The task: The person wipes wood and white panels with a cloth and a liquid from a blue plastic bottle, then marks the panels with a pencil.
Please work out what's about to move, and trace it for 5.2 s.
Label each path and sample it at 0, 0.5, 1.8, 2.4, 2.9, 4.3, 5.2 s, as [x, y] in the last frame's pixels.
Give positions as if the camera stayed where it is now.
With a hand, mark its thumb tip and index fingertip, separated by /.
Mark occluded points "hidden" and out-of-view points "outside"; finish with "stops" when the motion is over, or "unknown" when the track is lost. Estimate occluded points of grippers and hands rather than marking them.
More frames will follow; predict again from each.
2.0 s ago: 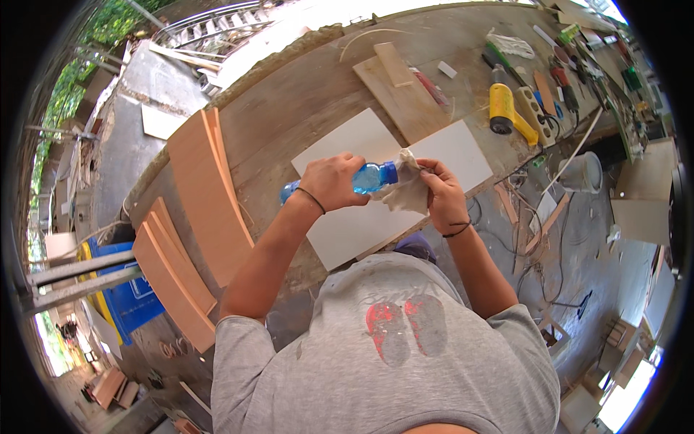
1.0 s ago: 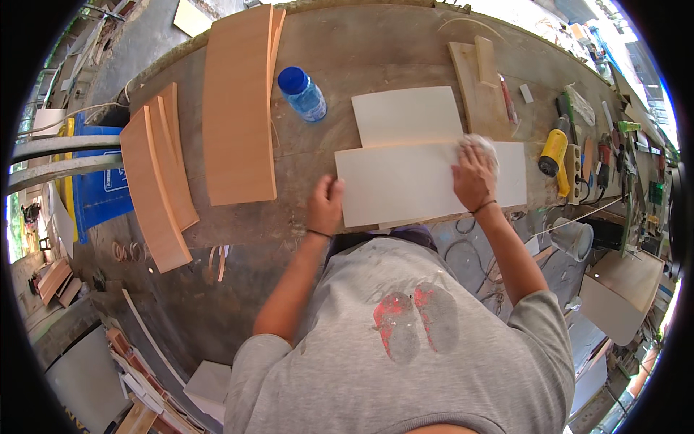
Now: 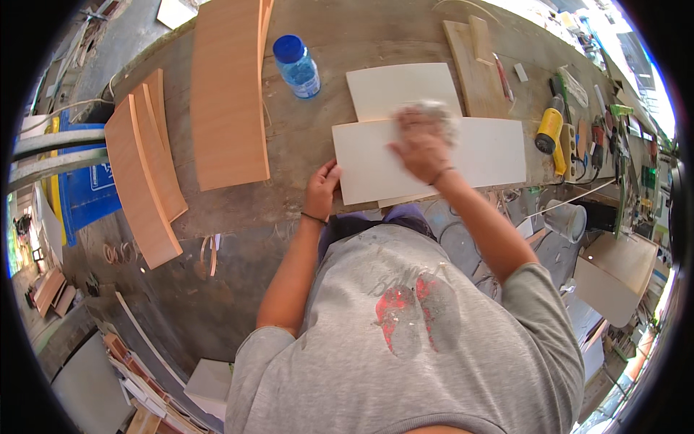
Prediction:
off-white cloth: [430, 119] [369, 117] [392, 181] [454, 172] [415, 174] [514, 166] [525, 183]
long white panel: [429, 159] [426, 156] [428, 156] [425, 156] [423, 155] [400, 152] [404, 152]
left hand: [332, 165]/[344, 160] [304, 159]/[340, 159] [321, 157]/[323, 160] [319, 158]/[323, 161] [322, 146]/[323, 154] [292, 146]/[285, 146] [294, 145]/[286, 145]
right hand: [385, 145]/[392, 114] [356, 166]/[342, 142] [386, 223]/[368, 207] [439, 208]/[427, 187] [413, 216]/[394, 201] [474, 169]/[489, 147] [489, 174]/[507, 152]

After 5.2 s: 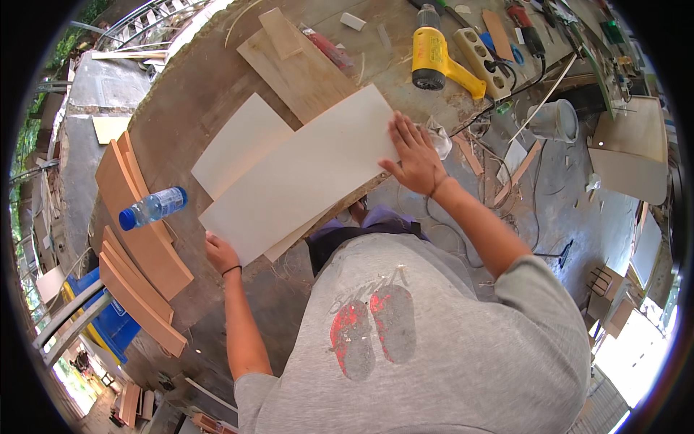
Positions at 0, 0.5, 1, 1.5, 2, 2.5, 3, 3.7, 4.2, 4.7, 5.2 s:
off-white cloth: [436, 140] [437, 142] [442, 141] [370, 156] [360, 134] [362, 133] [356, 141] [286, 157] [298, 201] [347, 221] [279, 211]
left hand: [208, 232]/[208, 231] [206, 230]/[206, 227] [207, 229]/[207, 226] [207, 227]/[207, 227] [208, 227]/[209, 227] [209, 226]/[209, 224] [215, 223]/[218, 218] [208, 226]/[240, 212] [220, 214]/[238, 212] [221, 211]/[231, 211] [217, 212]/[228, 213]
right hand: [381, 159]/[393, 119] [390, 172]/[405, 133] [425, 159]/[421, 136] [378, 129]/[388, 103] [366, 111]/[384, 84] [375, 115]/[388, 91] [357, 133]/[377, 101] [286, 147]/[295, 115] [311, 235]/[294, 212] [318, 231]/[294, 215] [295, 237]/[275, 222]

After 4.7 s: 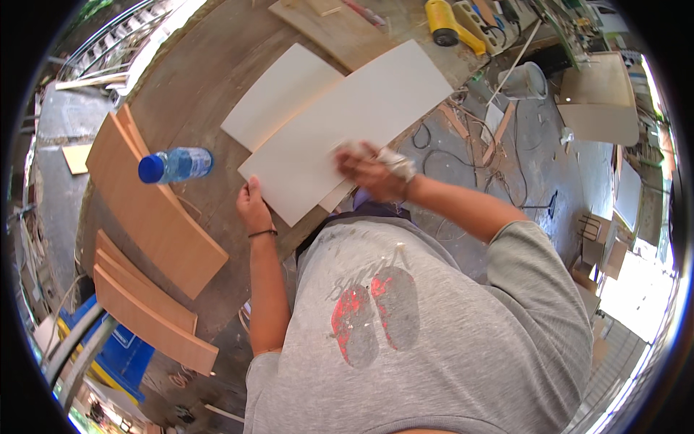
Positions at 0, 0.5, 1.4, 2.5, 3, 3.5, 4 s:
off-white cloth: [394, 164] [323, 163] [463, 83] [381, 87] [397, 106] [408, 113] [409, 115]
long white panel: [345, 128] [344, 125] [335, 129] [367, 106] stops
left hand: [251, 177]/[259, 178] [247, 178]/[255, 182] [239, 185]/[226, 192] [375, 85]/[379, 78] [347, 121]/[339, 129] [358, 90]/[335, 85] [362, 89]/[340, 86]
right hand: [363, 181]/[339, 166] [343, 189]/[320, 175] [459, 95]/[452, 77] [426, 119]/[419, 114] [451, 100]/[444, 94] [443, 94]/[442, 92] [436, 84]/[438, 85]

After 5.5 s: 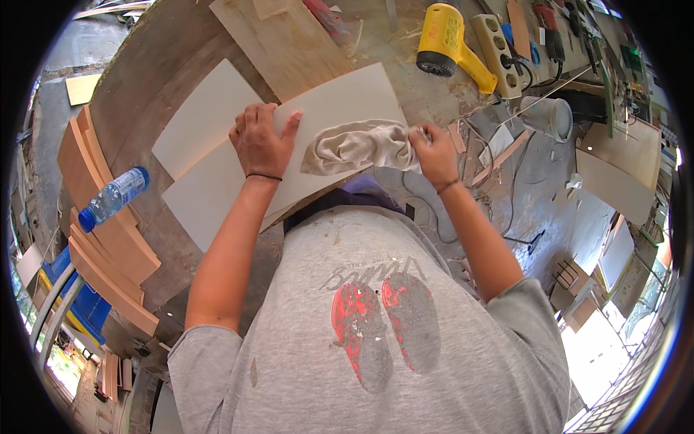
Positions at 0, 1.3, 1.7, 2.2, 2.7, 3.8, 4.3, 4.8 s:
off-white cloth: [361, 148] [366, 133] [362, 130] [363, 133] [364, 138] [404, 101] [413, 120] [405, 96]
right hand: [408, 133]/[412, 131] [403, 112]/[406, 110] [400, 109]/[402, 109] [401, 99]/[405, 99] [407, 115]/[409, 113] [403, 108]/[404, 102] [387, 68]/[394, 68] [396, 99]/[402, 96]

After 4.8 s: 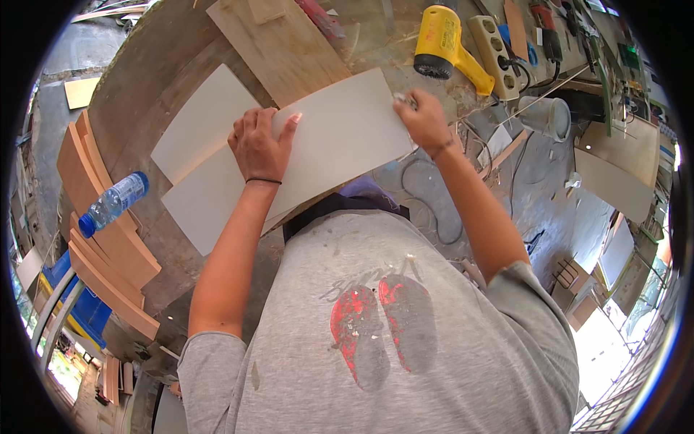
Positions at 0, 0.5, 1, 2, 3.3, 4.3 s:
off-white cloth: [402, 100] [417, 128] [413, 120] [411, 136] [415, 127] [416, 127]
right hand: [394, 103]/[400, 100] [389, 82]/[396, 82] [380, 59]/[389, 57] [379, 63]/[389, 63] [384, 66]/[391, 67] [387, 72]/[396, 70]

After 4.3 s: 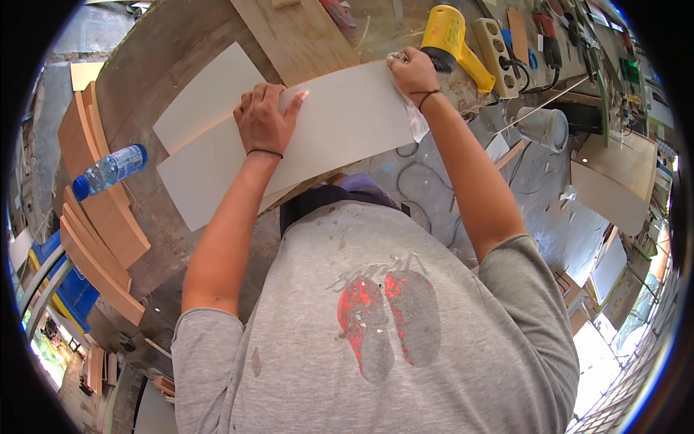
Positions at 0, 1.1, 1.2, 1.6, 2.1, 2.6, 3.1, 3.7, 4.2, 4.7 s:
off-white cloth: [416, 119] [448, 175] [443, 160] [399, 143] [351, 122] [351, 124] [286, 145] [253, 149] [234, 161] [248, 160]
long white panel: [297, 135] [284, 138] [284, 138] [274, 145] [273, 145] [275, 145] [249, 168] [256, 156] [250, 160] [250, 160]
left hand: [303, 98]/[283, 93] [277, 101]/[270, 90] [271, 102]/[265, 89] [241, 142]/[212, 134] [238, 142]/[209, 136] [234, 139]/[204, 137] [212, 154]/[183, 157] [212, 162]/[203, 185] stops
right hand: [390, 65]/[399, 64] [508, 156]/[494, 149] [525, 159]/[511, 149] [415, 59]/[415, 53] [307, 85]/[307, 79] [313, 78]/[313, 74] [207, 129]/[207, 124] [196, 135]/[201, 127] [173, 151]/[177, 144] [204, 133]/[209, 126]

